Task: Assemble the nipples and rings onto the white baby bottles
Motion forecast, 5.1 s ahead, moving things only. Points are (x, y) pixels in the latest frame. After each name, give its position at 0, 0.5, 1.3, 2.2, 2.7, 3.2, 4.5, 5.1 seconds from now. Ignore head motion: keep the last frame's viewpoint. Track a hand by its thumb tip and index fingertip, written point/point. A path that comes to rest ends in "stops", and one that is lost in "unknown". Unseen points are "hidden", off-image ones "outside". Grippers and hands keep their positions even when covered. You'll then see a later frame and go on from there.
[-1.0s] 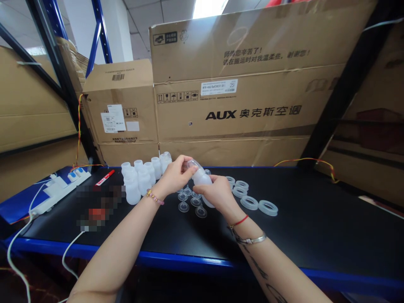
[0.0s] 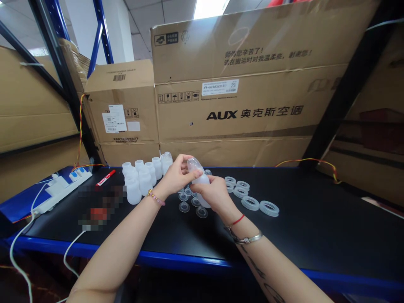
white baby bottle with clear cap: (199, 178) (184, 168) (162, 175) (161, 173) stops
translucent screw ring: (251, 203) (251, 203) (250, 204) (236, 193) (222, 184) (200, 183) (203, 179) (202, 182)
clear silicone nipple: (179, 188) (179, 188) (179, 188) (179, 188) (187, 177) (195, 179) (189, 172) (197, 179)
left hand: (203, 172)/(194, 160) (180, 155)/(174, 145) (164, 167)/(160, 157) (181, 165)/(180, 155) (192, 182)/(191, 174) (200, 180)/(201, 186) (191, 168)/(187, 170) (199, 182)/(198, 180)
right hand: (191, 187)/(195, 185) (188, 182)/(198, 175) (242, 191)/(257, 186) (229, 188)/(238, 191) (218, 174)/(218, 178) (196, 172)/(196, 180) (201, 167)/(203, 180) (198, 170)/(208, 184)

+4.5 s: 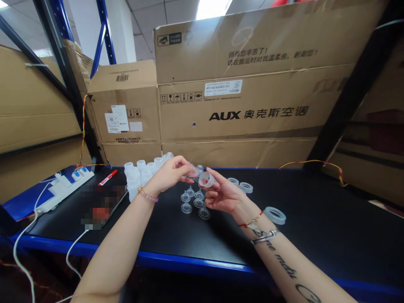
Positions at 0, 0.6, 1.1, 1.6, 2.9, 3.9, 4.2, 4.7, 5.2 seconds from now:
translucent screw ring: (206, 179) (205, 183) (204, 182) (203, 180) (196, 175) (198, 174) (198, 173) (196, 175) (191, 177)
clear silicone nipple: (193, 173) (200, 179) (201, 180) (202, 180) (195, 175) (197, 174) (197, 173) (196, 175) (191, 177)
left hand: (194, 168)/(190, 170) (202, 183)/(201, 181) (203, 181)/(204, 173) (206, 179)/(206, 175) (201, 182)/(203, 177) (196, 175)/(203, 173) (196, 174)/(201, 173) (194, 176)/(198, 177) (192, 174)/(195, 173)
right hand: (204, 168)/(206, 181) (201, 170)/(211, 185) (201, 168)/(205, 180) (201, 167)/(201, 179) (192, 173)/(196, 181) (199, 175)/(196, 183) (195, 175)/(197, 180) (197, 177)/(197, 183) (194, 173)/(197, 180)

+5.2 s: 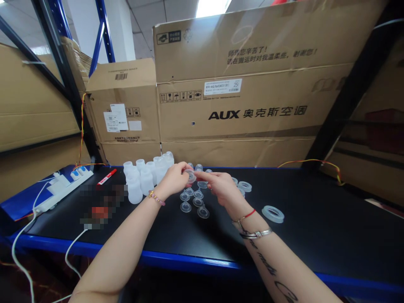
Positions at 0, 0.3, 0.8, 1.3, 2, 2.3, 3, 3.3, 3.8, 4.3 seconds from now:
translucent screw ring: (191, 176) (192, 172) (197, 172) (198, 172) (198, 170) (197, 172) stops
clear silicone nipple: (191, 176) (192, 172) (197, 172) (198, 172) (198, 170) (197, 172) stops

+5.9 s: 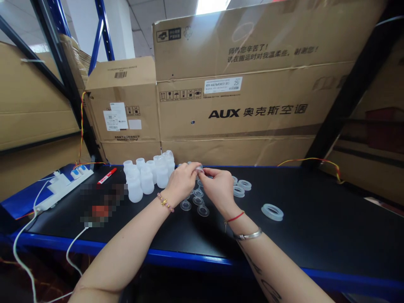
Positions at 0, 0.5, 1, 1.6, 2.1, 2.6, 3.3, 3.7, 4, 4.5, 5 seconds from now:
translucent screw ring: (199, 170) (199, 171) (197, 170) (195, 168) (199, 172) (203, 172) (207, 169) (209, 169) (208, 170) (200, 172) (200, 175)
clear silicone nipple: (199, 170) (199, 171) (197, 170) (195, 168) (199, 172) (203, 171) (207, 169) (209, 169) (208, 170) hidden hidden
white baby bottle: (147, 179) (147, 179) (147, 179) (147, 179) (147, 179) (147, 179) (148, 182) (151, 182) (178, 179) (193, 179) (191, 180)
left hand: (195, 170)/(201, 165) (196, 171)/(202, 165) (193, 169)/(202, 166) (195, 166)/(193, 164) (199, 170)/(198, 167) (196, 163)/(195, 163) (155, 178)/(146, 171) (160, 178)/(151, 173) (189, 167)/(183, 166) (209, 179)/(198, 162) (210, 180)/(200, 174)
right hand: (199, 170)/(196, 171) (200, 171)/(197, 174) (196, 171)/(195, 175) (202, 160)/(199, 175) (201, 161)/(201, 177) (203, 163)/(202, 173) (207, 161)/(205, 171) (209, 161)/(206, 171) (207, 162)/(206, 172) (199, 166)/(205, 175) (195, 168)/(206, 178)

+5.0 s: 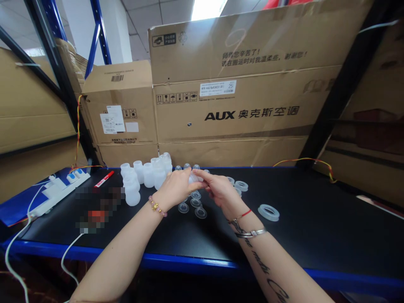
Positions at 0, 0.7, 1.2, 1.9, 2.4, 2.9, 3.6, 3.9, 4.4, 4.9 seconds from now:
translucent screw ring: (197, 177) (196, 178) (196, 178) (199, 175) (202, 170) (201, 173) (201, 173) (202, 172) (202, 172) (201, 169)
clear silicone nipple: hidden hidden hidden (205, 171) (205, 171) (206, 171) (208, 168) (209, 166) (210, 166) (205, 162)
white baby bottle: (188, 183) (185, 191) (187, 187) (190, 183) (190, 182) (190, 180) (191, 181) (192, 181) stops
left hand: (207, 182)/(197, 175) (206, 193)/(190, 189) (197, 189)/(194, 176) (198, 188)/(194, 173) (201, 179)/(199, 186) (199, 187)/(195, 182) (200, 187)/(195, 168) (198, 188)/(195, 177) (198, 183)/(193, 171) (203, 183)/(200, 160)
right hand: (192, 170)/(203, 180) (192, 171)/(198, 179) (191, 172)/(199, 179) (195, 167)/(200, 175) (201, 161)/(205, 173) (198, 166)/(202, 172) (198, 167)/(202, 174) (199, 164)/(204, 171) (199, 164)/(201, 170) (196, 165)/(200, 170)

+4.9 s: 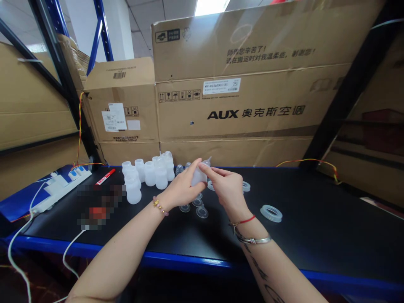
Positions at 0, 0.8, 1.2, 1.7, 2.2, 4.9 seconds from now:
left hand: (205, 183)/(202, 159) (197, 168)/(209, 164) (203, 183)/(196, 160) (212, 184)/(210, 184) (210, 189)/(203, 167) unknown
right hand: (199, 164)/(203, 170) (209, 156)/(209, 169) (206, 159)/(211, 171) (204, 157)/(208, 172) (202, 162)/(204, 170) (197, 167)/(199, 174)

